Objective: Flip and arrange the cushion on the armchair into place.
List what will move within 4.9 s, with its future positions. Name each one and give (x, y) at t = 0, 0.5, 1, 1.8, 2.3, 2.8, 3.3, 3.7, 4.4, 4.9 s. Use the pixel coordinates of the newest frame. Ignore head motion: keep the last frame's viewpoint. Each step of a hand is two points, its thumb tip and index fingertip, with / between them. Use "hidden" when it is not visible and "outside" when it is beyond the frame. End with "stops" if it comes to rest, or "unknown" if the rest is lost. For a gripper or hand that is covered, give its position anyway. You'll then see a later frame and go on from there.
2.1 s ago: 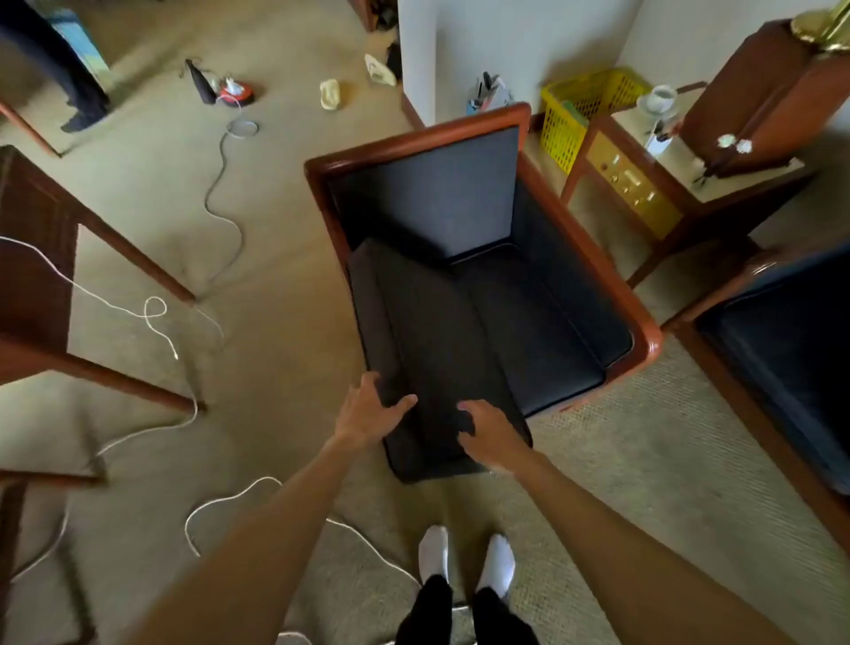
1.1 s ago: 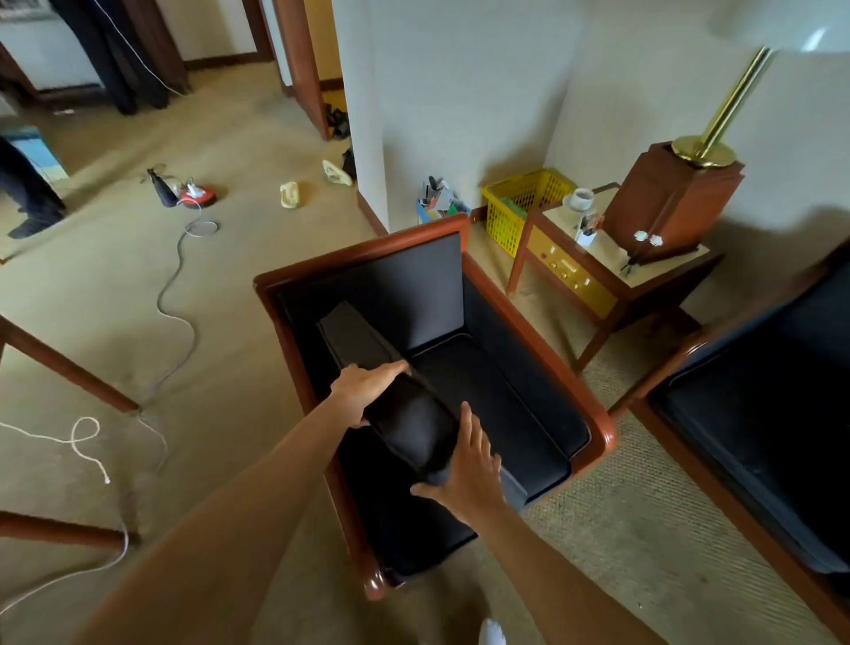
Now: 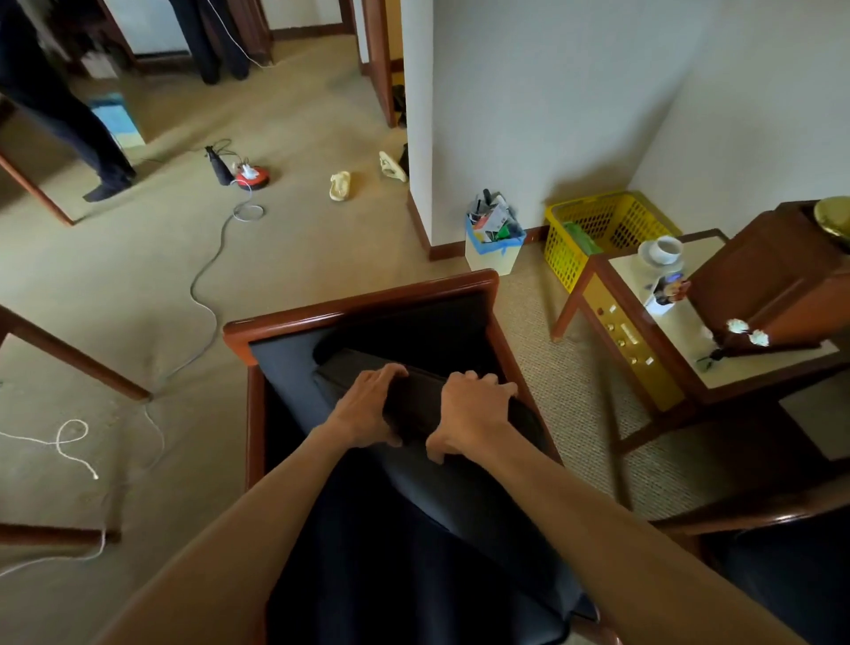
dark rectangular cushion: (445, 472) (456, 478) (403, 440) (386, 412) (390, 429) (378, 381) (377, 362) (371, 355) (372, 365) (360, 392)
left hand: (401, 445)/(404, 378) (391, 430)/(426, 375) (348, 439)/(358, 383) (348, 453)/(346, 401) (353, 485)/(355, 427) (337, 420)/(325, 362) (334, 383)/(331, 340) (334, 381)/(324, 329) (327, 379)/(329, 332) (382, 236)/(376, 237)
right hand: (440, 458)/(462, 392) (462, 472)/(482, 423) (444, 445)/(439, 385) (442, 425)/(420, 375) (452, 458)/(432, 408) (439, 390)/(430, 339) (431, 357)/(430, 314) (419, 367)/(419, 303) (428, 357)/(419, 310) (456, 242)/(446, 238)

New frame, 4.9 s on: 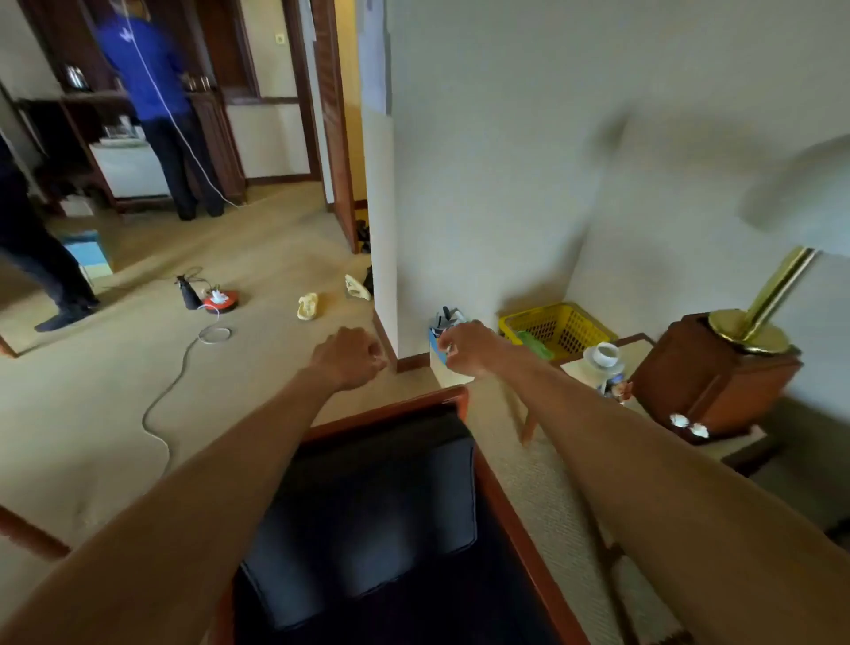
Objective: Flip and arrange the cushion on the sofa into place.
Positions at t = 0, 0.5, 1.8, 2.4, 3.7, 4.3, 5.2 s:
left hand: (384, 359)/(378, 359) outside unknown
right hand: (451, 362)/(439, 356) outside unknown

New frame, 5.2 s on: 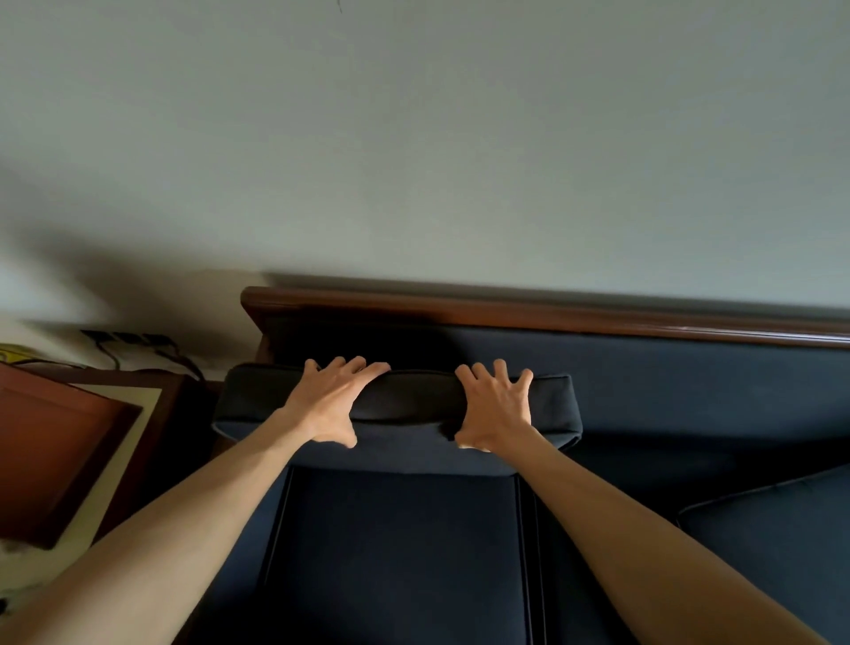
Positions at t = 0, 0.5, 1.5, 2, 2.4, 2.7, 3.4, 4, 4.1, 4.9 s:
dark rectangular cushion: (398, 419) (399, 399) (400, 394) (394, 390) (400, 397) (407, 385) stops
dark rectangular cushion: (784, 552) (784, 552) (784, 552) (784, 552) (784, 552) (784, 552) (784, 552) (784, 552) (784, 552) (753, 574)
left hand: (353, 442)/(384, 363) (355, 409)/(386, 339) (366, 384)/(366, 318) (351, 378)/(352, 312) (355, 377)/(362, 325) (426, 328)/(423, 305) outside outside outside outside
right hand: (457, 439)/(460, 375) (453, 411)/(463, 337) (453, 373)/(463, 313) (458, 371)/(460, 315) (472, 389)/(469, 328) (516, 350)/(508, 319) outside outside outside outside

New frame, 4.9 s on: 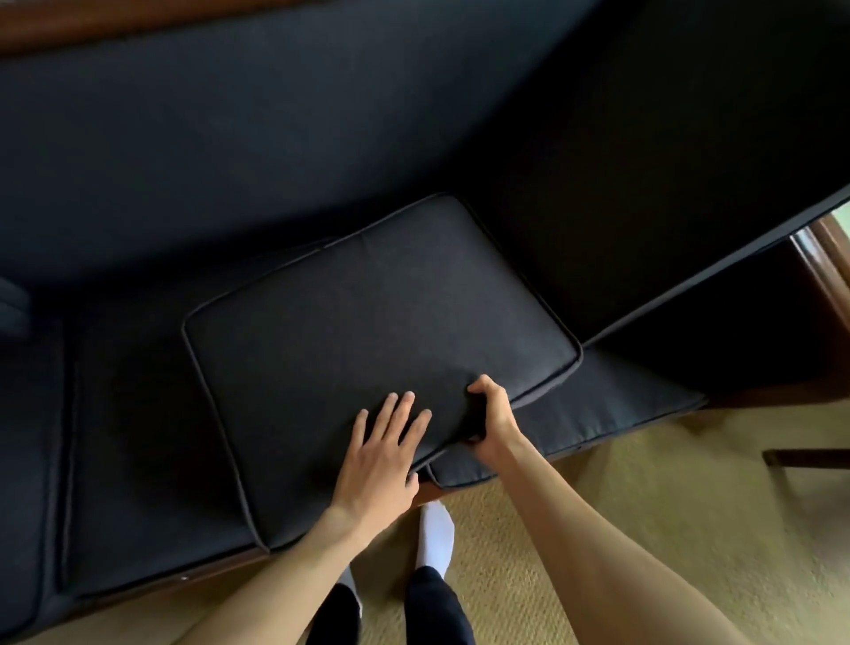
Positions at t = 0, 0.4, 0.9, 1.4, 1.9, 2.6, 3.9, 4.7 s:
dark rectangular cushion: (379, 352) (366, 325) (317, 210) (326, 198) (255, 207) (155, 231) (170, 228) (211, 231)
left hand: (414, 482)/(421, 412) (372, 436)/(354, 330) (270, 229)/(200, 98) (203, 213)/(176, 56) (42, 178)/(37, 37) outside outside outside
right hand: (461, 386)/(456, 395) (416, 277)/(431, 324) (395, 195)/(419, 88) (376, 149)/(345, 37) (232, 122)/(226, 41) (43, 145)/(38, 69) (63, 88)/outside (104, 87)/outside

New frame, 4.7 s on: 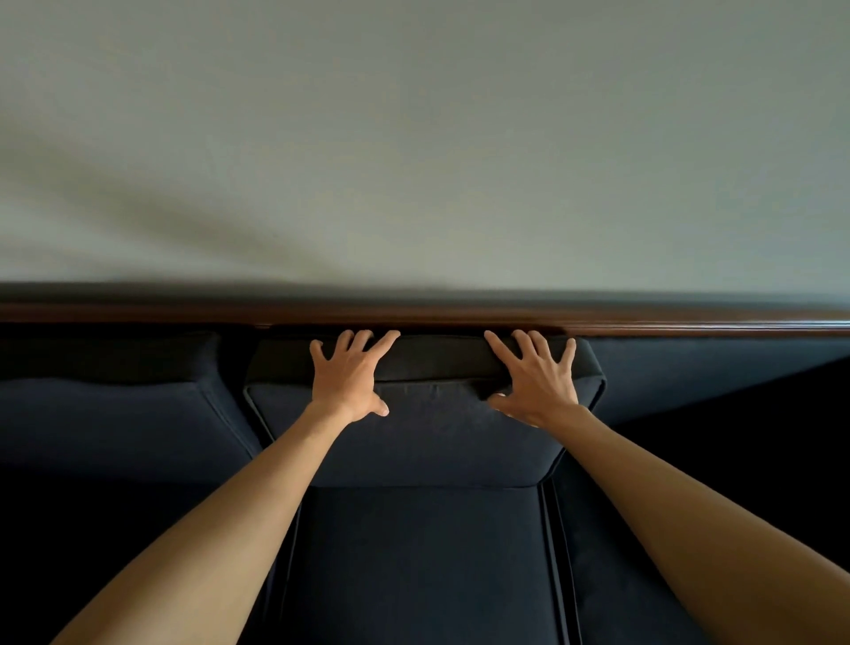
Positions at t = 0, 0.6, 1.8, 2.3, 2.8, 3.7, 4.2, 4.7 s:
dark rectangular cushion: (757, 446) (757, 446) (799, 497) (794, 499) (811, 524) (703, 491) (620, 497) (626, 502)
left hand: (389, 410)/(393, 328) (452, 385)/(446, 343) outside outside outside outside (700, 617)/(643, 500) (731, 586)/(710, 477)
right hand: (486, 396)/(491, 327) (528, 393)/(522, 354) outside outside outside outside outside/(815, 496) outside/(817, 485)

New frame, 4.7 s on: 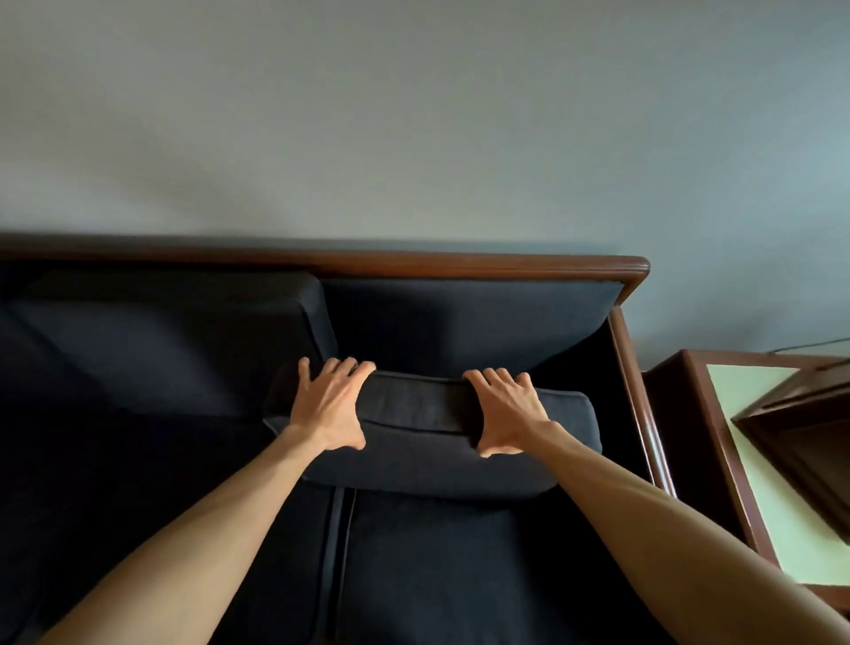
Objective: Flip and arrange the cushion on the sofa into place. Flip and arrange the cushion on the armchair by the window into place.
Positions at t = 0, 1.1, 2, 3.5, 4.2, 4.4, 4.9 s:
dark rectangular cushion: (432, 432) (486, 337) (489, 347) hidden hidden hidden hidden
left hand: (358, 445)/(369, 366) (416, 340)/(432, 292) (456, 319)/(452, 287) unknown
right hand: (484, 454)/(469, 378) (535, 335)/(540, 286) (549, 333)/(547, 299) unknown

